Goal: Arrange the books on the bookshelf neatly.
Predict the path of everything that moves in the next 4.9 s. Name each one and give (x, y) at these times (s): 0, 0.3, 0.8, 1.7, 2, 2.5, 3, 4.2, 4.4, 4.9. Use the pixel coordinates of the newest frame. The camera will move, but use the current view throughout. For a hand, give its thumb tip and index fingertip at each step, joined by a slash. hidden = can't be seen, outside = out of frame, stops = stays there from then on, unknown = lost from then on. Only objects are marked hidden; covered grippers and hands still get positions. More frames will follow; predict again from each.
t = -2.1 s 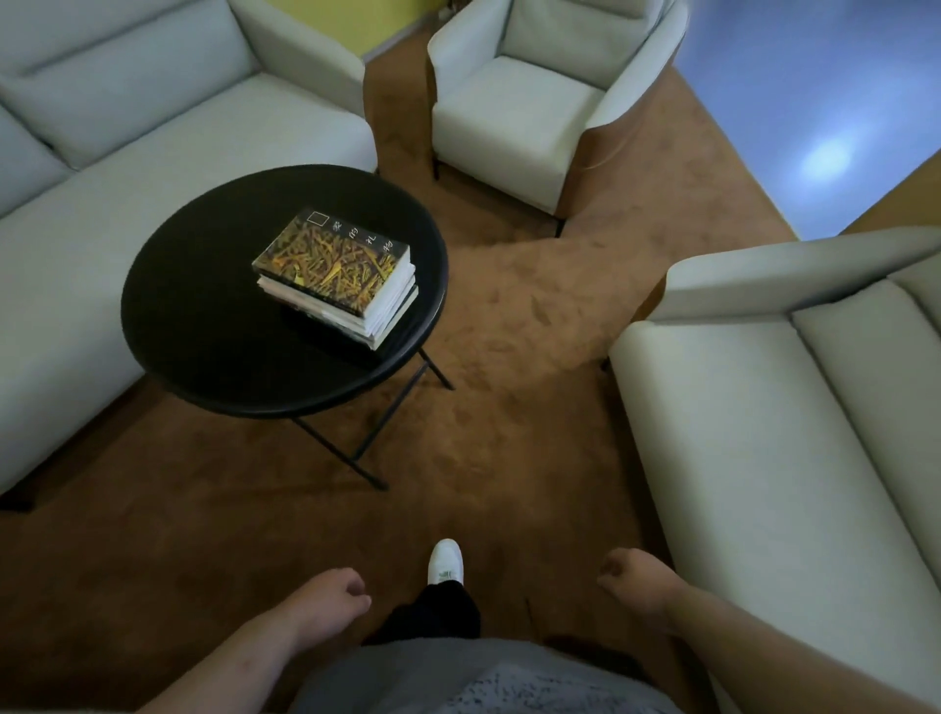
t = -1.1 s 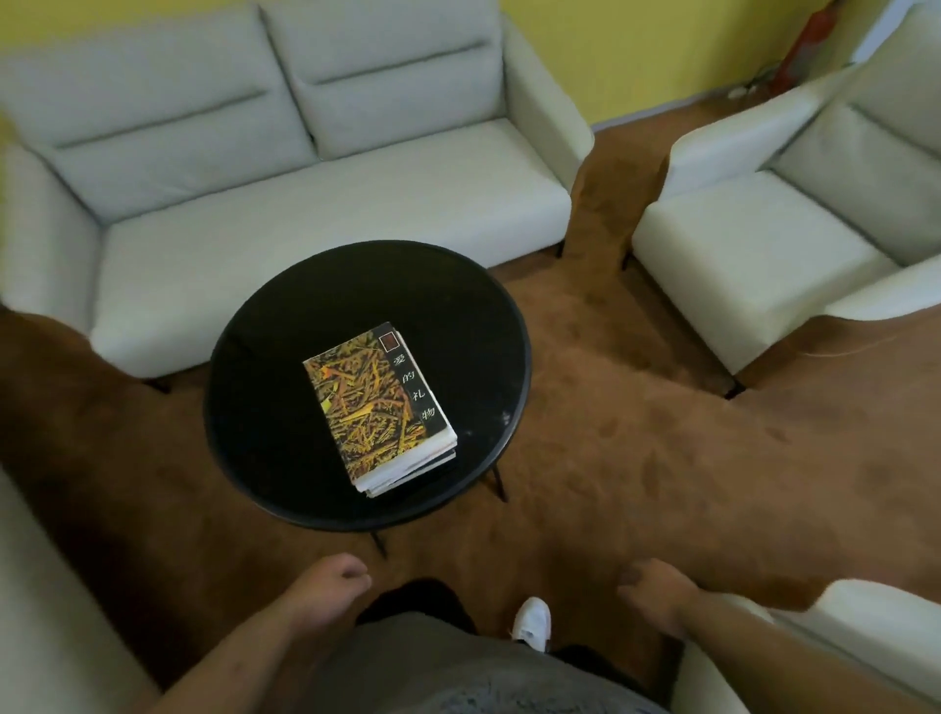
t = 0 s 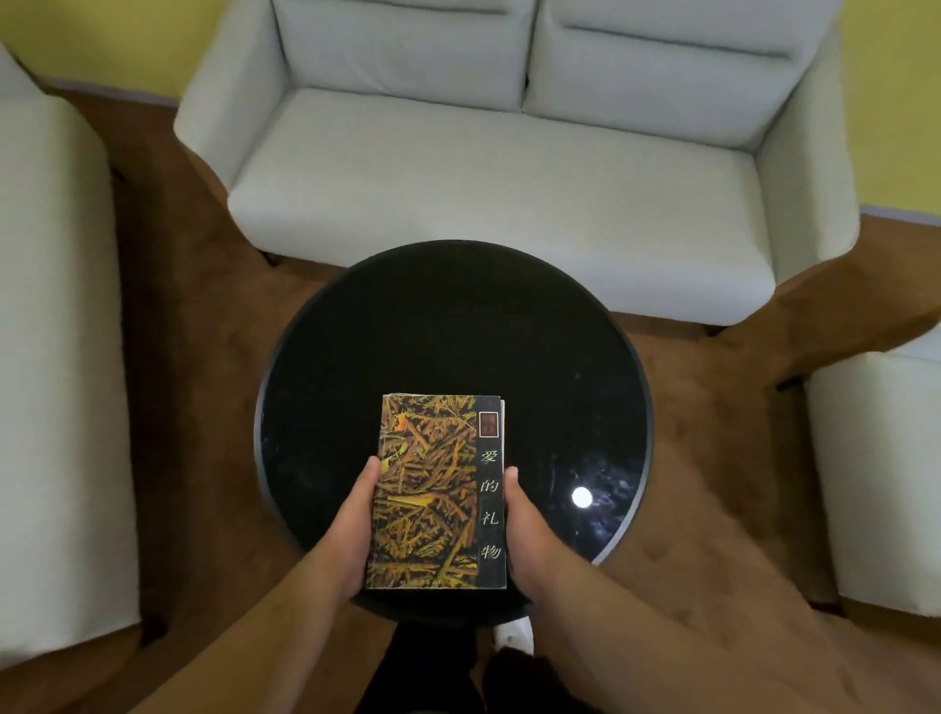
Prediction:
stack of books with yellow-black patterned top cover: (440, 492) (458, 539) (473, 588) (461, 590) (373, 688) outside outside hidden hidden hidden
left hand: (380, 460)/(425, 483) (387, 518)/(436, 536) (414, 580)/(441, 586) (409, 617)/(423, 597) outside/(339, 698) outside unknown
right hand: (504, 469)/(466, 492) (516, 498)/(479, 526) (539, 539)/(493, 567) (504, 547)/(491, 565) (415, 623)/(426, 626) outside outside unknown

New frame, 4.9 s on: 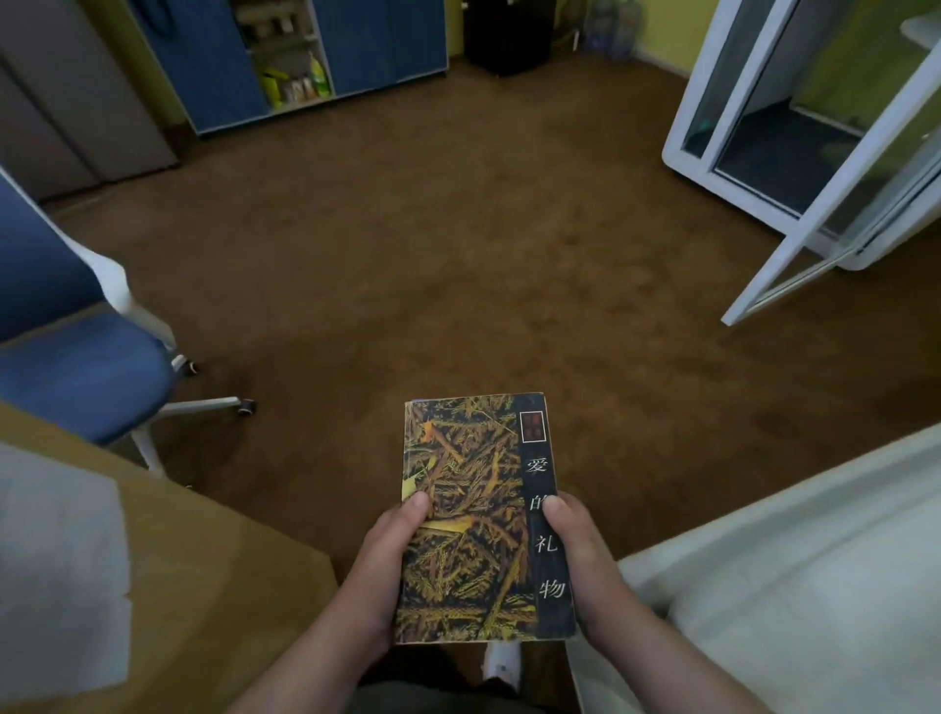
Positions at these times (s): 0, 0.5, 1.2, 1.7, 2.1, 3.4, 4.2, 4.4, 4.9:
stack of books with yellow-black patterned top cover: (482, 515) (449, 344) (259, 229) (131, 245) outside outside outside outside outside
left hand: (429, 494)/(444, 504) (409, 325)/(424, 349) (220, 233)/(248, 249) (86, 251)/(122, 277) outside outside outside outside outside
right hand: (532, 502)/(524, 497) (482, 321)/(485, 339) (270, 194)/(285, 224) (122, 212)/(144, 238) outside outside outside outside outside

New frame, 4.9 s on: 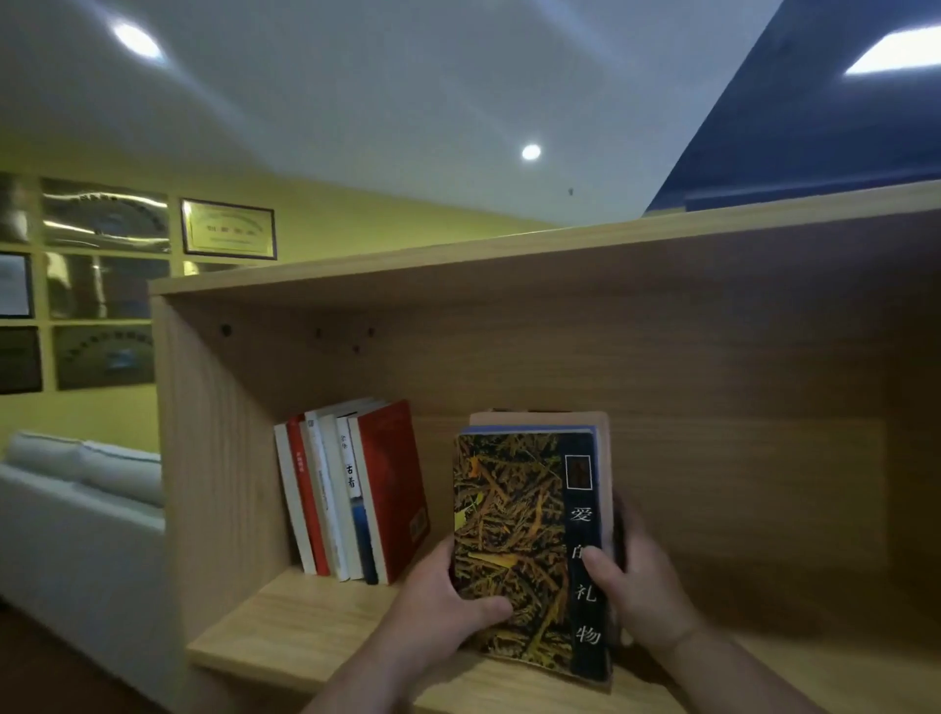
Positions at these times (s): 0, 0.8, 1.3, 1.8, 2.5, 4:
stack of books with yellow-black patterned top cover: (535, 545) (477, 522) (419, 501) (418, 500) (419, 495) hidden
bunch of books with white fish-pattern cover: hidden (515, 517) (448, 497) (448, 498) (447, 490) (454, 480)
white paperback with barcode: hidden (462, 521) (400, 507) (392, 506) (395, 483) (395, 483)
left hand: (518, 607)/(489, 543) (468, 571)/(452, 515) (408, 535)/(375, 496) (390, 527)/(338, 454) (431, 553)/(392, 460) (411, 562)/(417, 501)
right hand: (571, 550)/(589, 479) (493, 567)/(518, 508) (424, 560)/(473, 477) (419, 562)/(474, 480) (419, 570)/(481, 477) (438, 543)/(487, 461)

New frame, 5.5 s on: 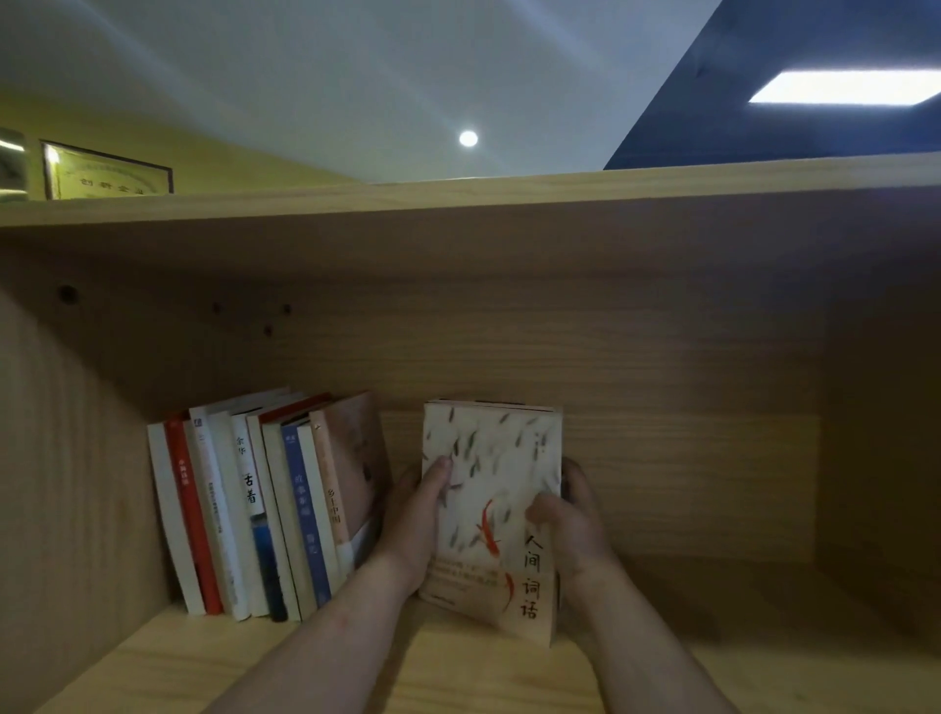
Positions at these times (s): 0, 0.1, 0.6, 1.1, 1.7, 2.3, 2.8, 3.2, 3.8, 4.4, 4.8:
bunch of books with white fish-pattern cover: (491, 515) (497, 519) (492, 520) (457, 505) (421, 515) (380, 509) (383, 505) (382, 503) (365, 516) stops
white paperback with barcode: (321, 508) (321, 508) (321, 508) (321, 508) (321, 508) (321, 508) (321, 508) (321, 508) (315, 527) (296, 522) (175, 569)
left hand: (453, 453)/(469, 460) (455, 460)/(470, 465) (450, 462)/(452, 458) (449, 502)/(413, 489) (432, 549)/(389, 513) (329, 446)/(316, 384) (348, 480)/(331, 385) (345, 477)/(322, 403) (324, 443)/(325, 402) (319, 517)/(310, 497) (137, 572)/(115, 547)
right hand: (523, 510)/(520, 463) (533, 507)/(524, 458) (520, 468)/(517, 463) (491, 508)/(498, 507) (453, 538)/(463, 498) (348, 632)/(402, 498) (354, 611)/(413, 492) (357, 614)/(407, 495) (359, 609)/(411, 494) (385, 573)/(407, 501) (386, 573)/(403, 518)

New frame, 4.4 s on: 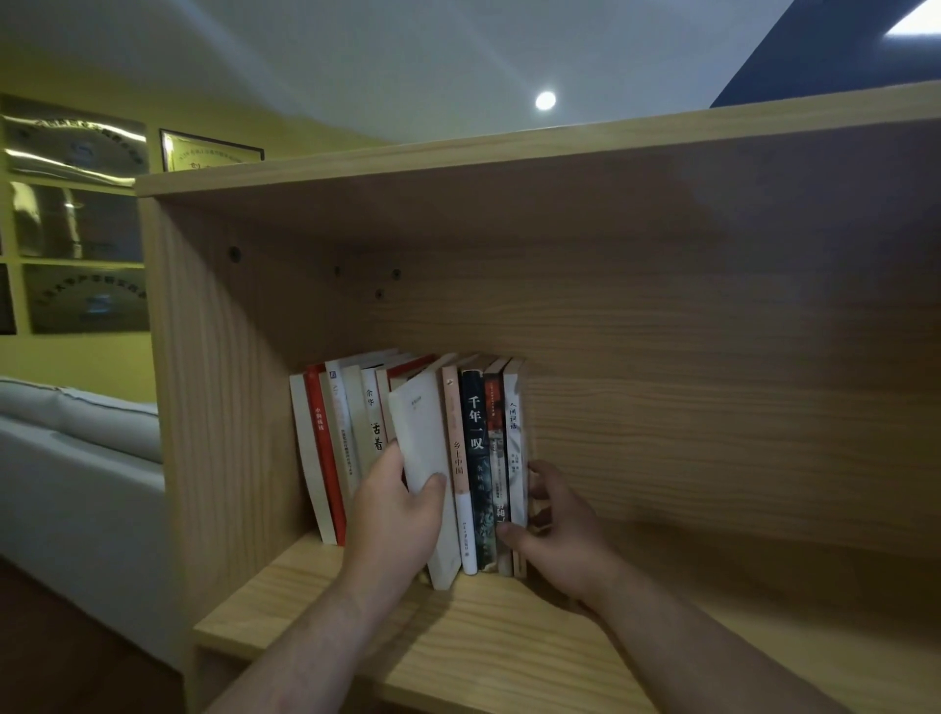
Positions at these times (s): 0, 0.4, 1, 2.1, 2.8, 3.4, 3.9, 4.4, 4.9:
white paperback with barcode: (426, 468) (319, 501) (350, 557) (516, 464) (496, 470) (464, 471) stops
yellow-black patterned book and red book pair: (387, 397) (387, 397) (387, 397) (387, 397) (387, 397) (387, 397) (391, 471) (385, 485) (374, 483)
left hand: (444, 466)/(436, 447) (305, 497)/(289, 475) (346, 497)/(350, 469) (465, 554)/(418, 447) (459, 548)/(420, 448) (416, 401)/(417, 387) (417, 413)/(408, 363) (403, 406)/(398, 360) (407, 492)/(379, 484)
right hand: (498, 525)/(515, 460) (499, 525)/(512, 476) (521, 492)/(520, 475) (520, 520)/(511, 486) (500, 504)/(516, 470) (504, 495)/(522, 483) (504, 494)/(521, 480) (504, 498)/(520, 478) (500, 503)/(524, 468)

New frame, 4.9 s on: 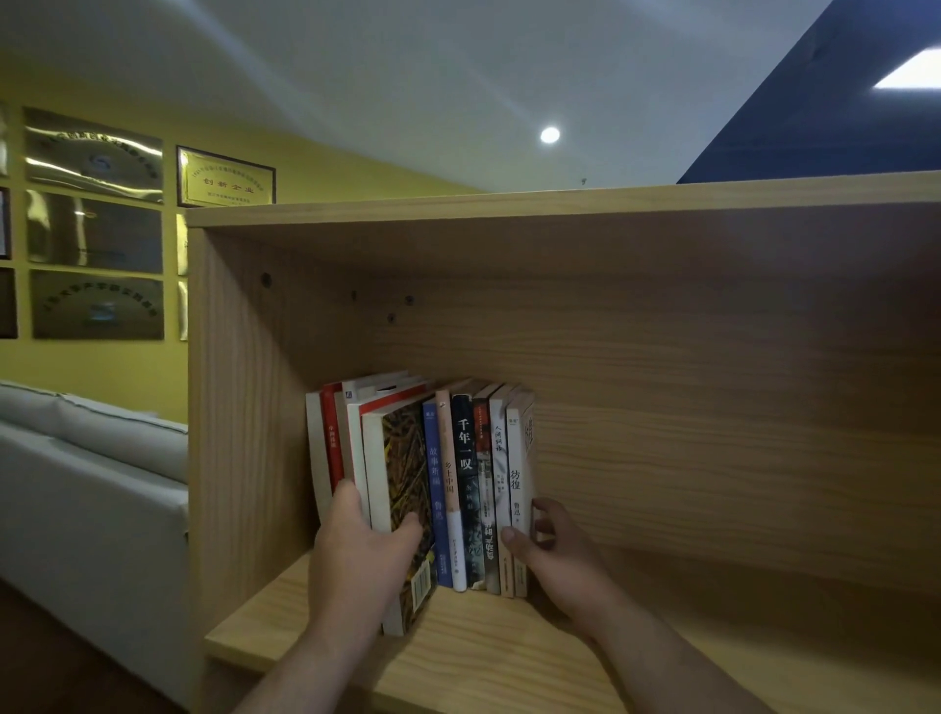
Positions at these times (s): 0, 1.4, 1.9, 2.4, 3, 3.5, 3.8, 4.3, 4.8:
yellow-black patterned book and red book pair: (394, 501) (571, 531) (548, 471) (516, 500) (511, 491) stops
pair of thin white books: (350, 400) (350, 400) (350, 400) (350, 400) (350, 400) (350, 400) (350, 400) (369, 485) (365, 490)
left hand: (416, 510)/(390, 502) (497, 571)/(485, 568) (495, 647)/(475, 601) (486, 636)/(468, 595) (453, 532)/(362, 442) (399, 470)/(357, 414) (394, 431)/(373, 372) (375, 417)/(376, 392) (365, 430)/(340, 392)
right hand: (503, 525)/(526, 491) (590, 552)/(600, 524) (545, 503)/(566, 489) (494, 561)/(518, 481) (486, 557)/(511, 484) (483, 546)/(514, 483) stops

